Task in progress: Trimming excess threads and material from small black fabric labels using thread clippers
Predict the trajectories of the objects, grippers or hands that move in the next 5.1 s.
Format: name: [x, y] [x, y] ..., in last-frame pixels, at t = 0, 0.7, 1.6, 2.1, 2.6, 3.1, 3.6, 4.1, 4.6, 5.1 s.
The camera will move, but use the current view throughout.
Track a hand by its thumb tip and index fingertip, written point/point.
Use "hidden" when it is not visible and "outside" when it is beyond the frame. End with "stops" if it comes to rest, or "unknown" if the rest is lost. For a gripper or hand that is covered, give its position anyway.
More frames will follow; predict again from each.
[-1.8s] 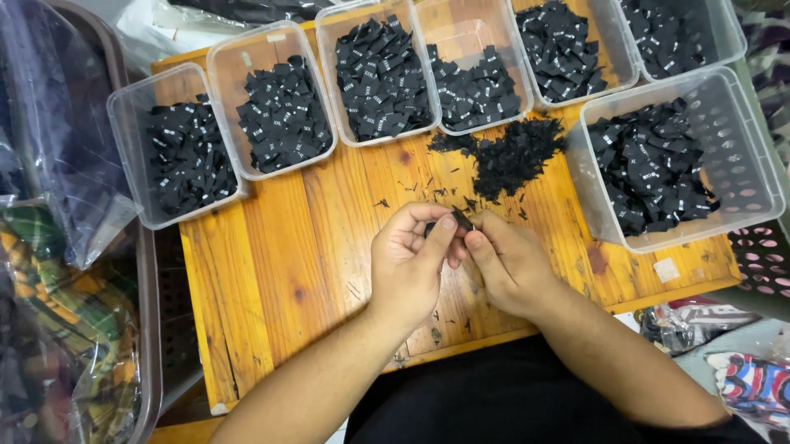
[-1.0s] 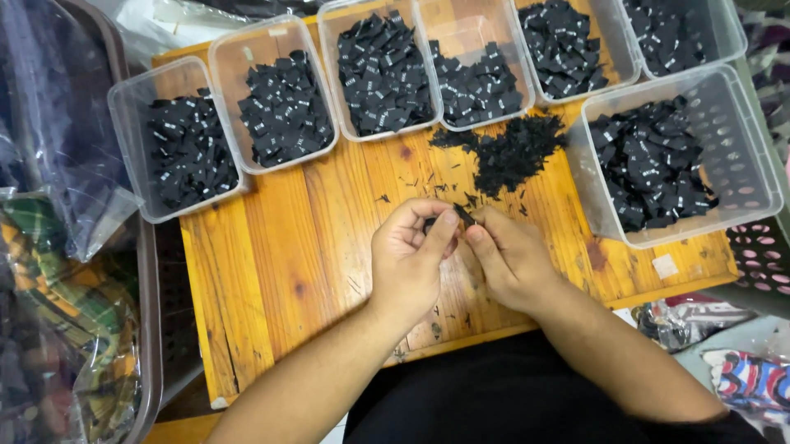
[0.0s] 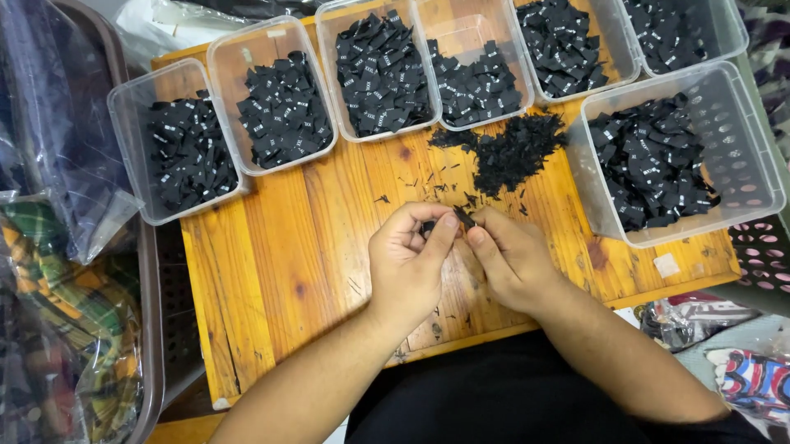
black metal thread clippers: [468, 221] [495, 209] [516, 214] [511, 217] [516, 215] [518, 213] [467, 228] stops
small black fabric label: [458, 212] [466, 213] [470, 220] [468, 231] [475, 227] [471, 218] [452, 219] stops
small black fabric label: [427, 228] [433, 230] [435, 237] [436, 245] [435, 243] [429, 240] stops
left hand: [451, 218]/[452, 211] [458, 219]/[463, 205] [462, 227]/[460, 222] [463, 234]/[458, 229] [472, 233]/[475, 222] [466, 220]/[467, 211] [447, 221]/[449, 214] [450, 225]/[449, 216] stops
right hand: [479, 223]/[469, 245] [502, 212]/[479, 226] [483, 220]/[483, 202] [474, 234]/[474, 220] [481, 226]/[481, 217] [481, 218]/[480, 210] [479, 234]/[462, 253] [477, 233]/[469, 255] stops

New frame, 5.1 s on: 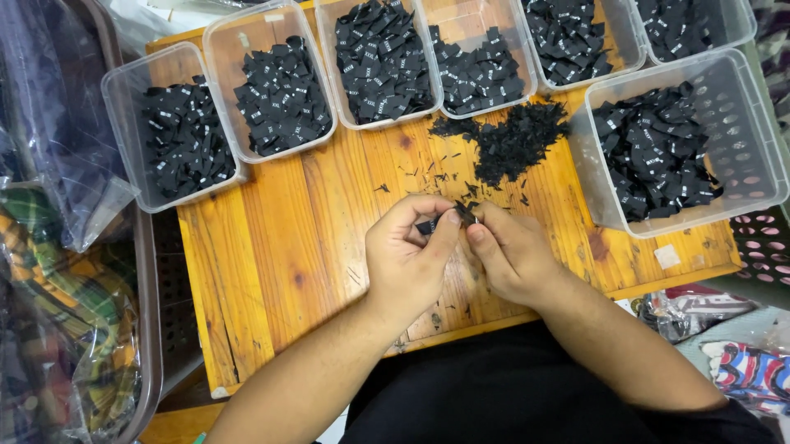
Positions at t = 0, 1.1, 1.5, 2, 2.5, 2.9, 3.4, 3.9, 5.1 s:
black metal thread clippers: [467, 216] [499, 202] [468, 213] [467, 213] [471, 212] [515, 200] [519, 202] [528, 197] [508, 216]
small black fabric label: [458, 208] [465, 204] [454, 203] [455, 204] [452, 202] [472, 204] [475, 205] [480, 205] hidden
small black fabric label: [426, 227] [428, 228] [422, 226] [421, 226] [420, 226] [433, 231] [436, 233] [436, 234] [452, 195]
left hand: [454, 214]/[454, 205] [457, 207]/[461, 197] [449, 204]/[451, 197] [449, 207]/[451, 200] [448, 206]/[452, 202] [464, 210]/[469, 192] [466, 213]/[474, 194] [464, 216]/[475, 200] [399, 172]/[424, 133]
right hand: [475, 219]/[470, 245] [505, 204]/[481, 224] [479, 215]/[473, 240] [478, 214]/[473, 243] [485, 214]/[478, 238] [492, 199]/[486, 198] [484, 203]/[481, 199] [497, 199]/[495, 197] [467, 219]/[473, 184]

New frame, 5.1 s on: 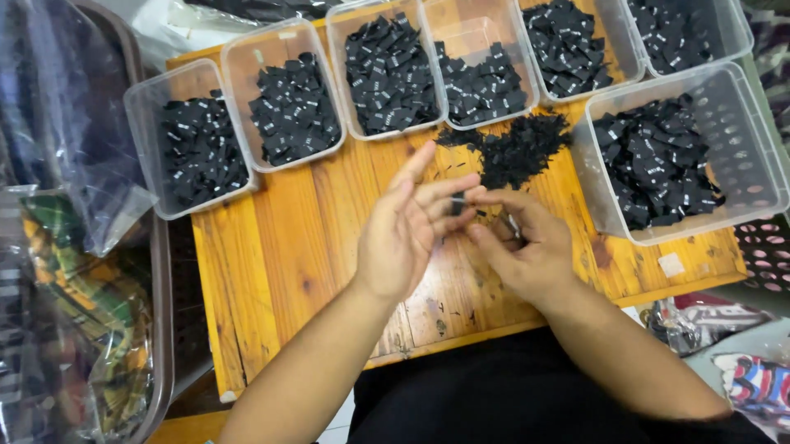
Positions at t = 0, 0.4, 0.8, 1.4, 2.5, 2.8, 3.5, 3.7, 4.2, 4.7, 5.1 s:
black metal thread clippers: [512, 224] [511, 220] [513, 219] [512, 214] [521, 212] [519, 212] [486, 210] [480, 214] stops
small black fabric label: [457, 203] [475, 205] [477, 202] [477, 211] [478, 213] [483, 214] [460, 200] stops
left hand: [406, 181]/[430, 144] [435, 215]/[449, 151] [457, 230]/[472, 166] [473, 214]/[464, 173] [471, 218]/[464, 177] [479, 219]/[476, 195] [455, 203]/[460, 198] stops
right hand: [472, 227]/[478, 193] [468, 231]/[492, 208] [486, 213]/[491, 208] [480, 221]/[482, 209] [486, 218]/[488, 210] [491, 219]/[491, 214] [497, 217]/[480, 232] [490, 218]/[479, 234] stops

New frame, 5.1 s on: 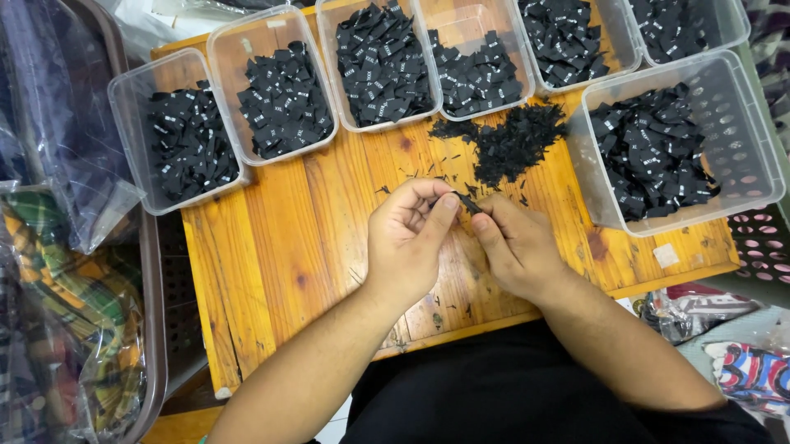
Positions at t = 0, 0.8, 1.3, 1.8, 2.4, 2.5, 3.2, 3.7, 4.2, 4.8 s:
black metal thread clippers: [472, 206] [473, 205] [472, 206] [481, 199] [472, 206] [472, 206] [472, 208] [473, 208] [507, 189] [519, 208]
small black fabric label: [456, 195] [460, 200] [461, 201] [463, 199] [460, 203] [459, 203] [461, 202] [462, 201] [464, 195] [474, 211]
left hand: [450, 198]/[453, 192] [458, 204]/[459, 195] [460, 204]/[461, 196] [457, 202]/[460, 193] [458, 204]/[458, 195] [456, 203]/[457, 195] [456, 205]/[459, 200] [458, 205]/[460, 198] [458, 205]/[461, 179] [474, 217]/[475, 197]
right hand: [483, 209]/[475, 229] [485, 209]/[476, 230] [484, 210]/[476, 227] [492, 204]/[479, 223] [484, 210]/[475, 226] [481, 211]/[474, 226] [483, 211]/[475, 228] [483, 210]/[476, 230] [514, 196]/[489, 201] [488, 208]/[485, 202]

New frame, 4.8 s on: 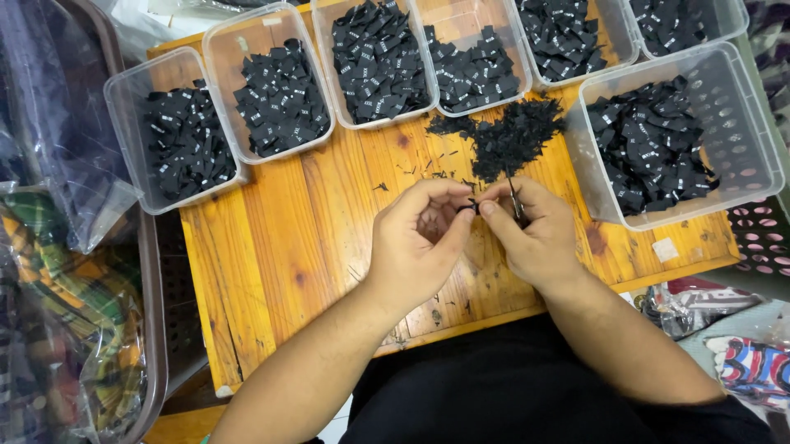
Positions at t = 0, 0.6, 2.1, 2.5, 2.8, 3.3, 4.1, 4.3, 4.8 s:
black metal thread clippers: [516, 202] [511, 203] [513, 200] [475, 204] stops
small black fabric label: [470, 206] [472, 206] [473, 198] [442, 191] [452, 195] stops
left hand: [470, 211]/[470, 191] [464, 204]/[457, 175] [469, 202]/[471, 189] [439, 195]/[450, 192] [450, 200]/[456, 197] stops
right hand: [485, 203]/[482, 196] [481, 203]/[481, 198] [481, 199]/[479, 195] [487, 207]/[467, 218] [481, 210]/[470, 218] [479, 210]/[472, 224] stops

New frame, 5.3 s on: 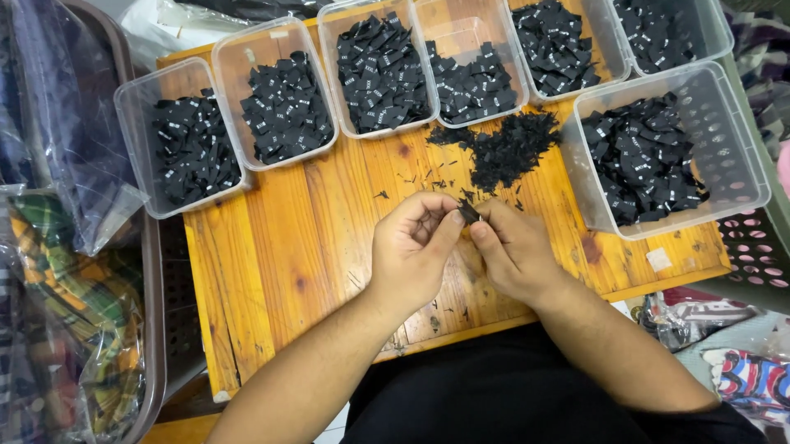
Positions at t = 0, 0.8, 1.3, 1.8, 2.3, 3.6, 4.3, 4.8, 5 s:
black metal thread clippers: [470, 213] [497, 200] [525, 198] [523, 199] [508, 203] [351, 239] [451, 207] hidden hidden
small black fabric label: [459, 210] [467, 204] [480, 209] [480, 209] hidden hidden hidden hidden hidden
left hand: [458, 212]/[461, 205] [462, 211]/[467, 196] [457, 208]/[470, 187] [461, 211]/[464, 202] [382, 141]/[371, 102] [765, 397]/[690, 370] [623, 382]/[567, 370] [502, 260]/[513, 252] [517, 261]/[524, 252]
right hand: [479, 215]/[471, 234] [498, 205]/[479, 215] [494, 202]/[491, 201] [502, 203]/[493, 193] [494, 207]/[485, 189] [357, 238]/[361, 215] [468, 223]/[443, 193] [665, 149]/[645, 128] [655, 152]/[633, 134]

